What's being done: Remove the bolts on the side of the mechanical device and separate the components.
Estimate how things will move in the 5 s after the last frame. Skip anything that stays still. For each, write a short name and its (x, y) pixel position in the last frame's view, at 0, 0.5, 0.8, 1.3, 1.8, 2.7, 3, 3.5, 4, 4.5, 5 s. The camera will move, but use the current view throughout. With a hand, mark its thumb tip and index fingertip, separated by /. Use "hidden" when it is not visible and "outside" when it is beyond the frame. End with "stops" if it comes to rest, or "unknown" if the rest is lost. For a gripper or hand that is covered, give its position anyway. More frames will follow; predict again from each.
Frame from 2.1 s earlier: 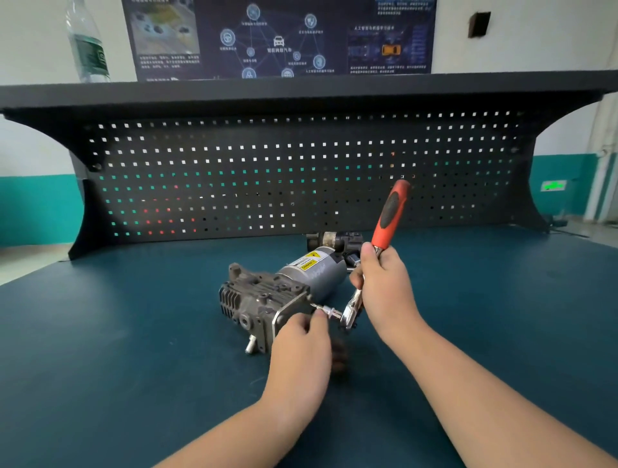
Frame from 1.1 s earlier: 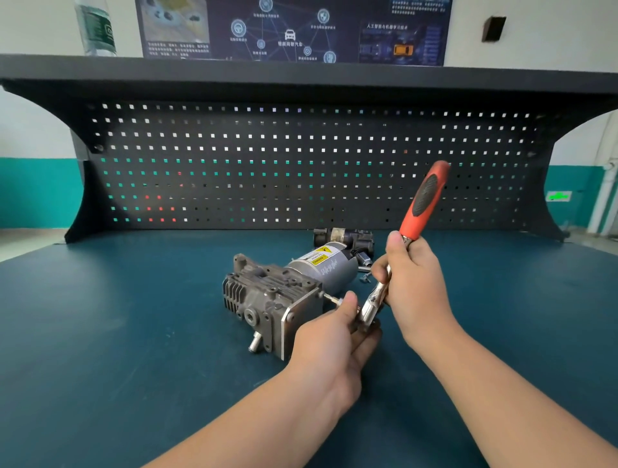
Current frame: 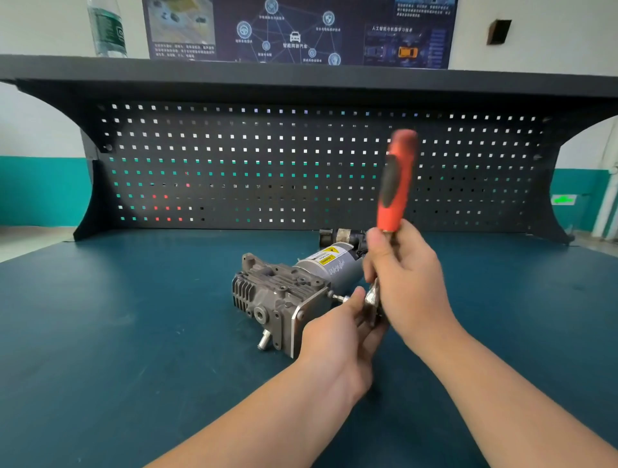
red-handled ratchet wrench: (387, 234) (392, 267) (368, 242) (385, 231) (388, 237) (394, 241) (379, 238) (348, 250) (334, 250) (361, 233) (386, 271)
small steel bolt: (330, 294) (323, 295) (321, 294) (319, 292) (320, 296) (318, 294) stops
left hand: (370, 294)/(378, 295) (360, 300)/(361, 298) (360, 306)/(366, 296) (363, 296)/(367, 297) (367, 309)/(371, 310) (356, 289)/(359, 295) (355, 295)/(362, 295) (348, 304)/(353, 296) (344, 301)/(351, 293) (351, 302)/(360, 308) (349, 296)/(353, 306)
right hand: (370, 226)/(370, 245) (385, 252)/(382, 264) (348, 242)/(355, 259) (366, 227)/(366, 248) (371, 231)/(368, 251) (377, 232)/(375, 252) (363, 232)/(363, 251) (330, 257)/(339, 269) (320, 261)/(328, 268) (344, 231)/(348, 254) (380, 253)/(374, 262)

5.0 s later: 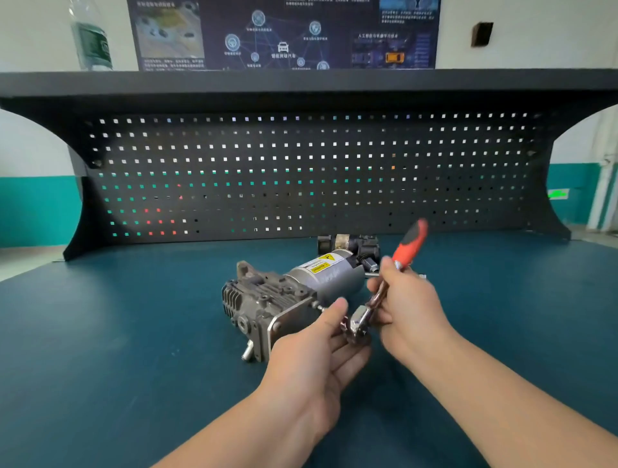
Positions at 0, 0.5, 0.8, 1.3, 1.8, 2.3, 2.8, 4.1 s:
red-handled ratchet wrench: (390, 277) (386, 283) (350, 244) (384, 256) (384, 292) (357, 249) (378, 248) (375, 243)
left hand: (352, 306)/(358, 317) (342, 315)/(350, 312) (346, 312)/(356, 311) (344, 308)/(351, 311) (340, 317)/(347, 315) (336, 321)/(347, 310) (343, 312)/(352, 316) (348, 308)/(355, 310)
right hand: (382, 258)/(377, 268) (377, 265)/(371, 274) (330, 250)/(338, 266) (370, 243)/(363, 258) (377, 271)/(372, 281) (334, 253)/(338, 264) (362, 241)/(358, 260) (354, 237)/(355, 257)

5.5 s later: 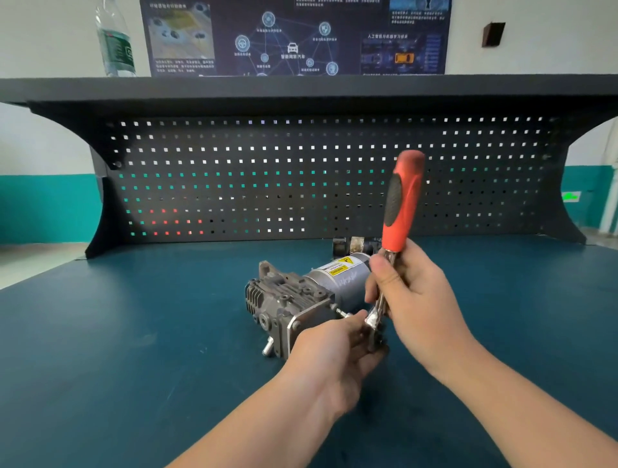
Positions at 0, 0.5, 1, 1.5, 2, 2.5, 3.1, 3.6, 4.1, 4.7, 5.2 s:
red-handled ratchet wrench: (391, 251) (411, 269) (406, 295) (404, 301) (384, 251) (393, 249) (379, 257) (408, 259) (404, 302) (431, 285) (455, 292)
small steel bolt: (334, 307) (334, 308) (334, 307) (333, 306) (335, 308) (334, 308) (338, 307) (335, 307) (332, 306) (365, 314) hidden
left hand: (370, 319)/(378, 319) (372, 316)/(378, 319) (371, 320)/(374, 319) (370, 315)/(376, 313) (370, 321)/(381, 312) (371, 316)/(379, 315) (374, 320)/(384, 319) (373, 312)/(379, 315) (370, 314)/(374, 313) (378, 313)/(392, 324) (400, 265)/(398, 264)
right hand: (372, 253)/(372, 267) (397, 256)/(395, 269) (395, 276)/(395, 285) (393, 281)/(396, 289) (360, 257)/(366, 272) (370, 251)/(375, 270) (361, 268)/(365, 280) (392, 249)/(388, 268) (397, 282)/(393, 292) (420, 270)/(423, 280) unknown

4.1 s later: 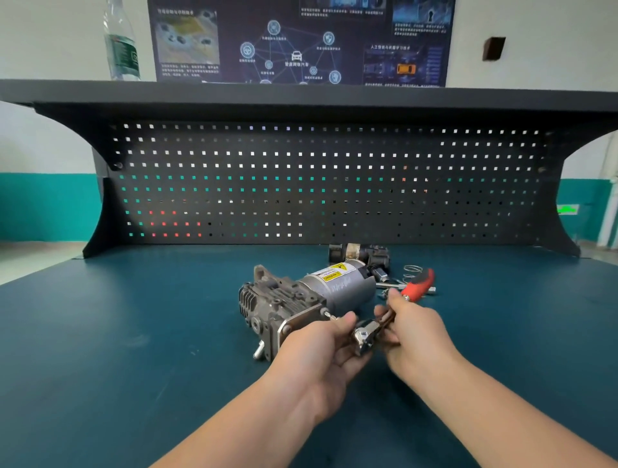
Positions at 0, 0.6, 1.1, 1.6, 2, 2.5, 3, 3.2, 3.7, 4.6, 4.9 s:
red-handled ratchet wrench: (395, 309) (422, 293) (446, 300) (467, 307) (375, 306) (401, 293) (412, 285) (413, 284) (407, 329) (331, 291) (399, 260)
gray air compressor assembly: (303, 302) (303, 302) (303, 302) (303, 302) (310, 307) (320, 303) (319, 297) stops
small steel bolt: (324, 312) (356, 320) hidden hidden hidden hidden hidden hidden hidden hidden hidden
small steel bolt: (286, 329) (286, 329) (286, 329) (286, 329) (286, 329) (286, 329) (286, 329) (286, 329) (342, 330) (337, 329) (335, 328)
left hand: (360, 320)/(365, 319) (368, 319)/(382, 331) (393, 273)/(392, 272) (420, 263)/(401, 263) (292, 288)/(310, 285) (314, 295)/(324, 279) (309, 331)/(311, 330) (362, 378)/(374, 373) (368, 365)/(386, 349) (369, 334)/(386, 319) (368, 328)/(380, 331)
right hand: (389, 289)/(385, 299) (412, 278)/(414, 288) unknown

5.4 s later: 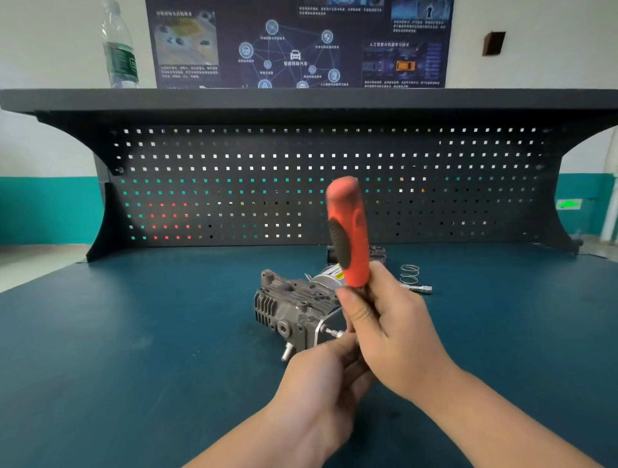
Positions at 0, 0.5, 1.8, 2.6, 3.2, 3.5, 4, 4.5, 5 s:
red-handled ratchet wrench: (357, 280) (395, 276) (387, 265) (347, 287) (339, 288) (382, 322) (384, 266) (358, 275) (381, 265)
small steel bolt: (323, 329) (320, 328) (314, 326) (313, 332) (315, 340) (314, 328) (309, 333) (306, 335) (311, 333)
left hand: (366, 340)/(383, 336) (357, 334)/(362, 337) (357, 330)/(362, 335) (349, 343)/(366, 333) (342, 339)/(364, 325) (347, 333)/(350, 330) (347, 341)/(354, 334) (349, 342)/(358, 334) (351, 330)/(353, 329)
right hand: (339, 287)/(349, 304) (380, 265)/(373, 283) (369, 259)/(367, 278) (327, 298)/(336, 307) (319, 301)/(334, 311) (375, 299)/(375, 308) (368, 262)/(367, 279) (338, 283)/(341, 294) (363, 263)/(362, 282)

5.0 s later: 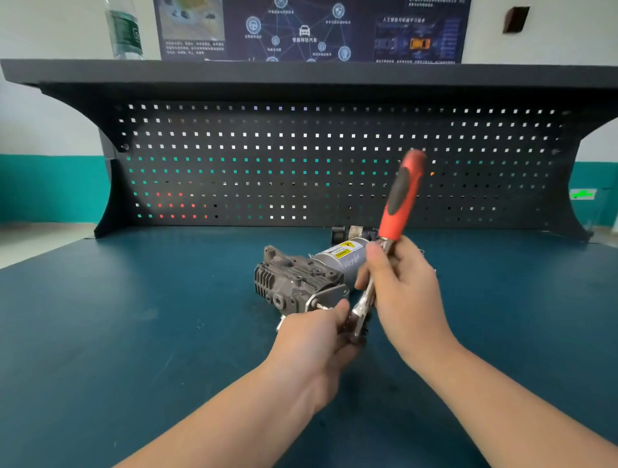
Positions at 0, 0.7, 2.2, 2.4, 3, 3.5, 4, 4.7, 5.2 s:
red-handled ratchet wrench: (386, 242) (384, 239) (385, 249) (382, 294) (388, 281) (387, 277) (380, 308) (396, 281) (410, 271)
gray air compressor assembly: (315, 275) (315, 275) (315, 275) (315, 275) (315, 275) (315, 275) (315, 275) (326, 274) (331, 273)
small steel bolt: (314, 304) (316, 302) (311, 303) (313, 303) (312, 301) (311, 302) (313, 303) (328, 300) (340, 299)
left hand: (353, 307)/(356, 306) (356, 305)/(363, 305) (354, 311)/(357, 311) (357, 311)/(358, 309) (351, 313)/(350, 310) (353, 313)/(353, 312) (352, 304)/(350, 306) (342, 310)/(345, 259) (356, 311)/(362, 326)
right hand: (368, 239)/(366, 258) (364, 240)/(363, 257) (370, 244)/(366, 259) (372, 276)/(372, 282) (379, 267)/(375, 275) (375, 262)/(370, 272) (373, 298)/(371, 295) (386, 270)/(384, 274) (398, 261)/(396, 266)

